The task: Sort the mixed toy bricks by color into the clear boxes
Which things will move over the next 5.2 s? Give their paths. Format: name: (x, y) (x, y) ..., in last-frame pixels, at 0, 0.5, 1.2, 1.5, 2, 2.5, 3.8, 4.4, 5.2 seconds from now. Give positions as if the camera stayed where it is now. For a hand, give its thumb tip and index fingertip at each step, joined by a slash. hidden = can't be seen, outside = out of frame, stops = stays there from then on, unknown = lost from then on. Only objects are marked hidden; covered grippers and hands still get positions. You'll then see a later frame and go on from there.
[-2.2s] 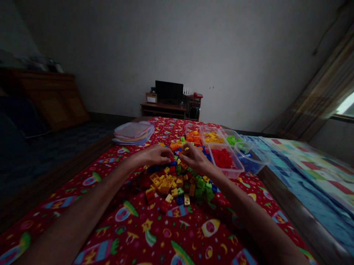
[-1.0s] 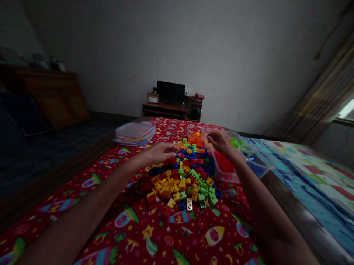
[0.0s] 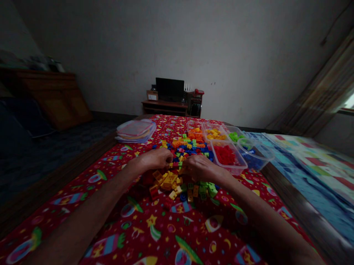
bunch of yellow bricks: hidden (184, 156) (179, 153) (187, 147) (189, 148) (218, 123) hidden hidden hidden
left hand: (165, 164)/(168, 167) (180, 160)/(182, 155) (186, 158)/(188, 147) (188, 147)/(184, 140) (193, 147)/(191, 142) (183, 143)/(181, 133) (184, 161)/(187, 156) (186, 133)/(193, 137) (172, 161)/(178, 157)
right hand: (185, 172)/(187, 172) (188, 160)/(189, 162) (188, 160)/(184, 158) (189, 152)/(187, 149) (184, 154)/(184, 154) (214, 126)/(214, 123) (198, 157)/(191, 158) (186, 161)/(182, 144) (195, 155)/(192, 155)

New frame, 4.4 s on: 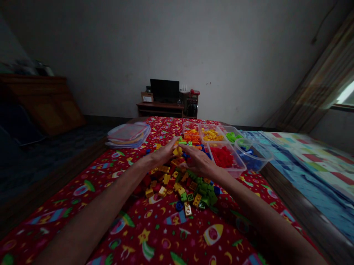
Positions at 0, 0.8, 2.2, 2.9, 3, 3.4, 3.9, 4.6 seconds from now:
bunch of yellow bricks: (178, 151) hidden (187, 152) (219, 122) hidden hidden hidden hidden
left hand: (180, 136)/(188, 140) (167, 166)/(173, 162) (186, 150)/(183, 143) (180, 149)/(183, 150) (178, 148)/(182, 149) (177, 159)/(181, 154) (171, 154)/(170, 156) (165, 169)/(169, 167)
right hand: (181, 166)/(177, 148) (191, 159)/(187, 159) (186, 160)/(184, 154) (215, 122)/(215, 120) (211, 128)/(209, 127) (180, 166)/(177, 159) (187, 157)/(186, 161) (192, 156)/(185, 154)

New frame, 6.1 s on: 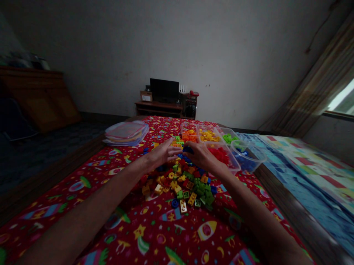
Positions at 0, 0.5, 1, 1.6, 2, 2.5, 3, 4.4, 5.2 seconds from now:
bunch of blue bricks: (187, 149) (248, 139) hidden hidden hidden hidden hidden hidden hidden
left hand: (173, 137)/(178, 138) (158, 143)/(160, 141) (168, 151)/(171, 146) (167, 153)/(170, 147) (168, 155)/(171, 149) (171, 154)/(170, 153) (170, 156)/(171, 154) stops
right hand: (185, 154)/(183, 151) (246, 141)/(244, 138) (210, 144)/(205, 147) (194, 149)/(190, 149) (196, 149)/(189, 146) (191, 150)/(190, 147) (193, 147)/(188, 142) (196, 125)/(192, 127) (182, 127)/(183, 124)

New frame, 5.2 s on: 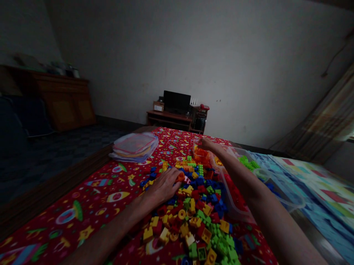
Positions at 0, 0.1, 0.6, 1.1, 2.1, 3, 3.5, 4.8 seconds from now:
pile of mixed toy bricks: (188, 206) (188, 206) (188, 206) (188, 206) (181, 206) (188, 203) (189, 199) (190, 204)
orange brick: (180, 177) (181, 177) (180, 178) (182, 180) (187, 190) hidden hidden hidden
left hand: (178, 182)/(182, 179) (178, 182)/(183, 179) (179, 181)/(183, 178) (179, 180)/(183, 177) (136, 239)/(140, 194) (196, 205)/(204, 184) (182, 162)/(184, 161) (190, 190)/(190, 184)

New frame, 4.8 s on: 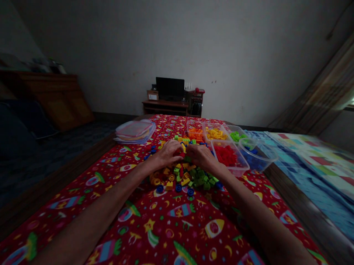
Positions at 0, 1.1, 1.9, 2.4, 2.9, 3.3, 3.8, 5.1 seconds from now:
bunch of red bricks: (186, 155) (226, 145) hidden hidden hidden hidden hidden hidden
left hand: (183, 157)/(183, 153) (167, 161)/(171, 159) (178, 153)/(182, 153) (172, 146)/(172, 148) (163, 161)/(167, 159) (179, 149)/(177, 154) (185, 144)/(184, 154) (172, 147)/(175, 150)
right hand: (194, 156)/(189, 156) (226, 143)/(223, 142) (187, 154)/(183, 150) (202, 141)/(200, 138) (229, 135)/(228, 131) (213, 134)/(209, 133) (193, 146)/(190, 146) (193, 152)/(190, 151)

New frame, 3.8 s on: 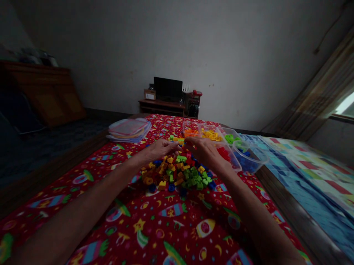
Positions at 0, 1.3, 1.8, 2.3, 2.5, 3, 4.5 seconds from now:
left hand: (180, 144)/(178, 154) (167, 147)/(170, 150) (168, 148)/(170, 150) (180, 155)/(184, 151) (179, 159)/(181, 157) (177, 160)/(187, 157) (177, 157)/(183, 157)
right hand: (187, 146)/(185, 146) (188, 152)/(184, 151) (195, 143)/(195, 143) (205, 145)/(201, 143) (194, 157)/(188, 156) (194, 152)/(187, 149) (196, 143)/(196, 146)

